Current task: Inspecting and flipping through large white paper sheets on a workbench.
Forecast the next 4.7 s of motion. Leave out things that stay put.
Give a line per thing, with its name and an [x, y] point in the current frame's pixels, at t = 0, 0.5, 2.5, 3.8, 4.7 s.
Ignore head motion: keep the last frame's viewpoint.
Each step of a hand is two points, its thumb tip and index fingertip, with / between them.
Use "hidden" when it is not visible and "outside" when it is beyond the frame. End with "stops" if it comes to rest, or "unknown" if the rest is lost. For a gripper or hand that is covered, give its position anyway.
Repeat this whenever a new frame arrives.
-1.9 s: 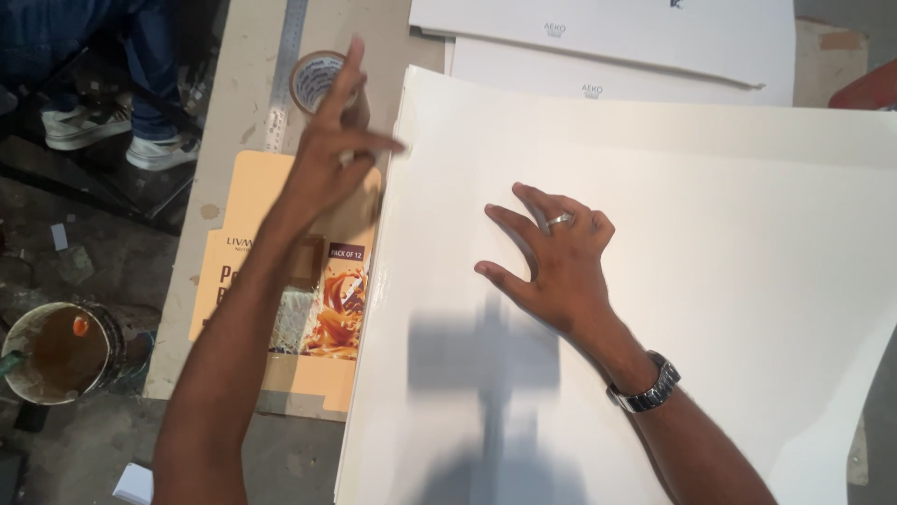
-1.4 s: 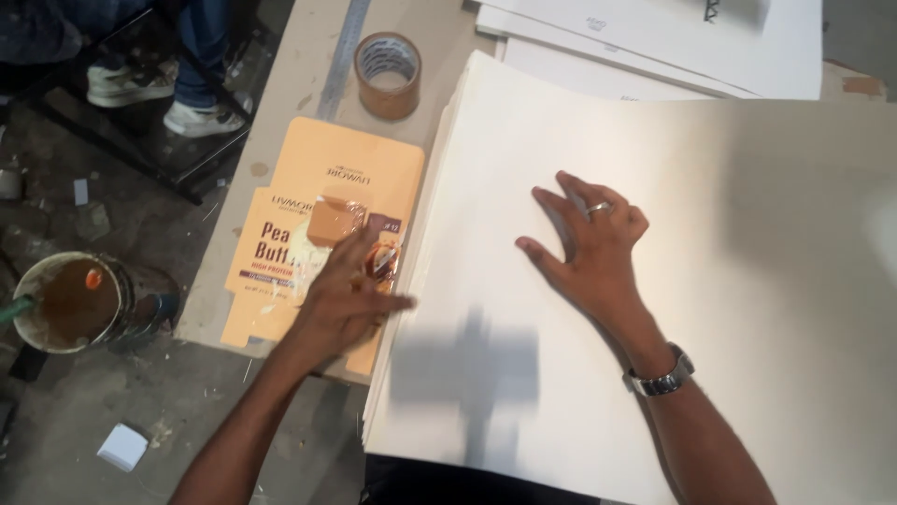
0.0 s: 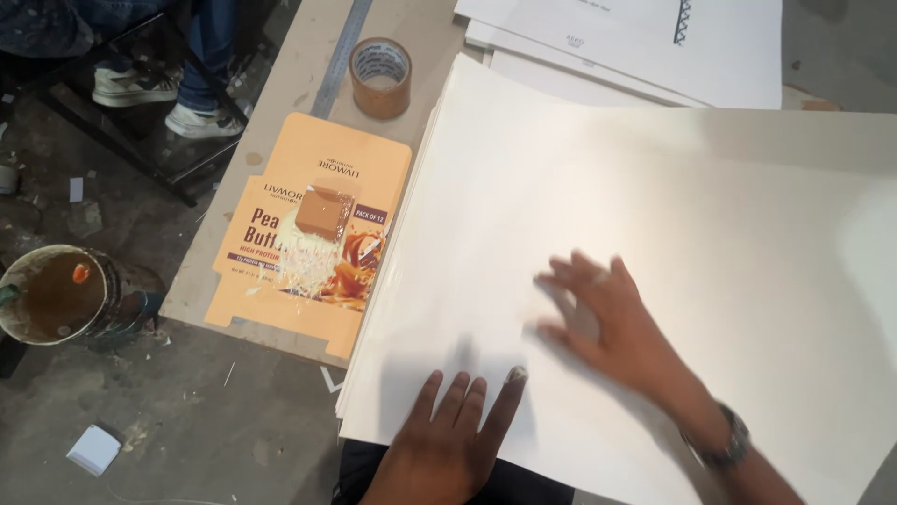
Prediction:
large white paper sheet: [638, 302] [634, 233] hidden hidden hidden
left hand: [486, 436]/[508, 378] [517, 433]/[530, 403] [495, 407]/[487, 382] [325, 294]/[308, 259] [353, 231]/[376, 203]
right hand: [543, 331]/[542, 280] [608, 356]/[581, 296] [564, 82]/[569, 72] [501, 256]/[523, 211] [499, 253]/[521, 206]

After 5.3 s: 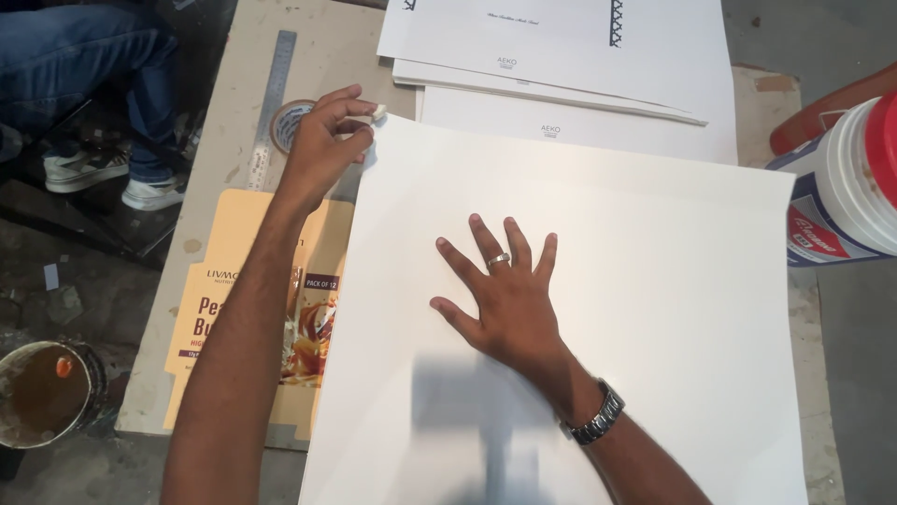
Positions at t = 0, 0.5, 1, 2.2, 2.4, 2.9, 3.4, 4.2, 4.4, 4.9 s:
left hand: [370, 134]/[376, 112] [361, 142]/[373, 131] [365, 132]/[379, 116] [317, 433]/[327, 430] [301, 489]/[316, 494] [291, 489]/[306, 489] outside/[309, 489] [356, 139]/[377, 116] [358, 135]/[379, 122] [364, 126]/[382, 114]

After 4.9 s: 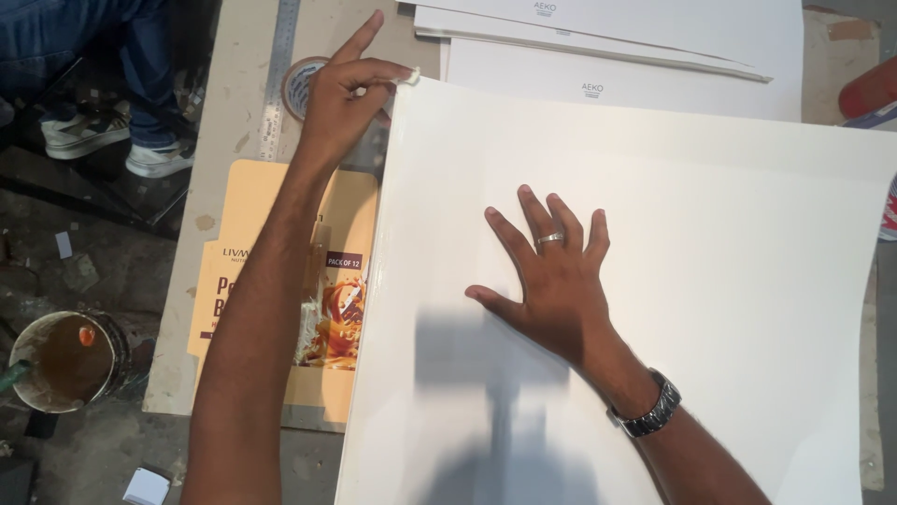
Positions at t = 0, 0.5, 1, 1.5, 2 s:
large white paper sheet: [617, 309] [617, 309] [617, 309] [617, 309] [602, 324]
left hand: [384, 88]/[405, 73] [367, 226]/[384, 216] [358, 485]/[353, 483] outside/[338, 503] outside/[491, 474]
right hand: [469, 294]/[493, 217] [470, 293]/[494, 215] [480, 290]/[504, 217] [488, 293]/[508, 229] [511, 275]/[527, 229]

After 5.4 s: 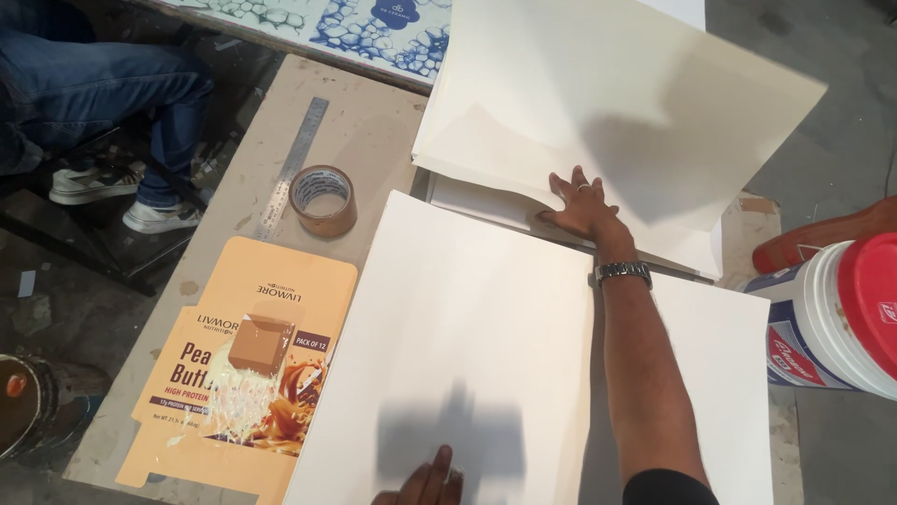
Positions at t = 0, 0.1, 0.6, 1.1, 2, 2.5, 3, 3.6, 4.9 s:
left hand: [452, 489]/[448, 474] [452, 488]/[449, 475] [447, 493]/[443, 477] [443, 481]/[443, 461] [271, 416]/[245, 379] [282, 384]/[259, 351] [254, 412]/[240, 402] [408, 212]/[414, 188] [400, 196]/[414, 189]
right hand: [536, 221]/[553, 177] [534, 216]/[552, 176] [531, 207]/[550, 181] [542, 234]/[546, 185] [475, 356]/[484, 320] [478, 352]/[485, 321] [471, 358]/[485, 316] stops

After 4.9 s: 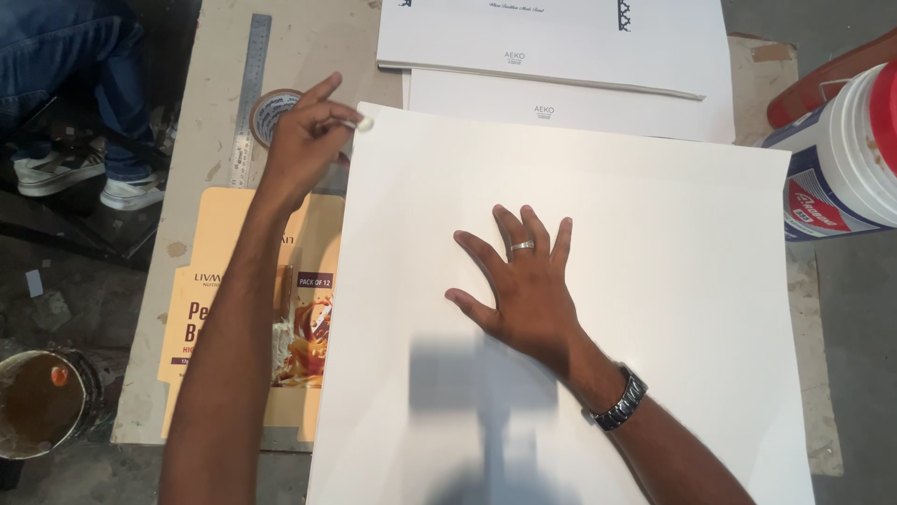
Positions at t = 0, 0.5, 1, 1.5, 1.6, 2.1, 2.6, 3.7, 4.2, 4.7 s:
left hand: [346, 132]/[359, 121] [344, 130]/[362, 109] [344, 148]/[359, 135] [328, 291]/[347, 278] [326, 330]/[343, 319] outside [303, 497]/[318, 501] [326, 207]/[348, 168] [333, 140]/[360, 107] [330, 175]/[354, 164]

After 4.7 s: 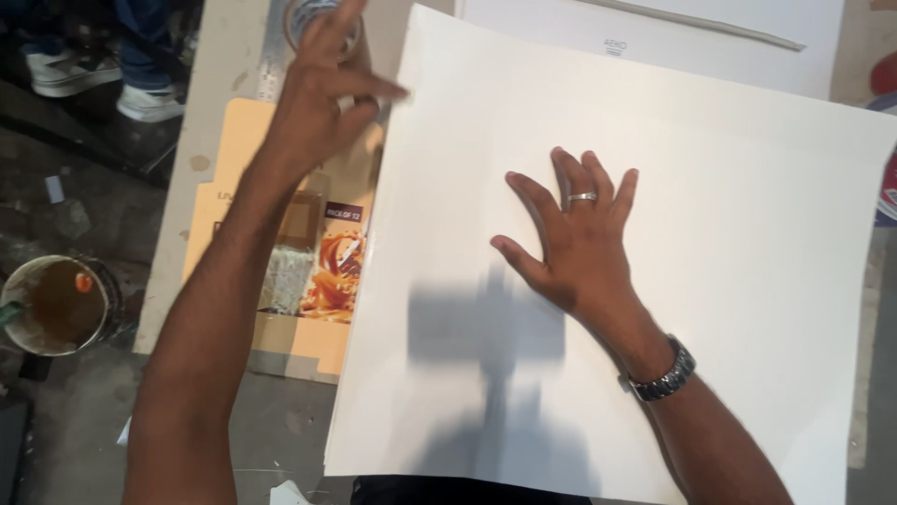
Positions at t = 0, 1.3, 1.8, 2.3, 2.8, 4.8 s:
large white paper sheet: [617, 267] [617, 267] [582, 297] [578, 303] [583, 253] outside
left hand: [369, 96]/[398, 84] outside/[477, 440] [455, 491]/[468, 417] [440, 498]/[465, 414] [467, 498]/[475, 477] unknown
right hand: [494, 245]/[513, 182] [507, 259]/[522, 197] outside/[526, 386] outside/[516, 404] [587, 438]/[555, 372] [541, 26]/[566, 17]

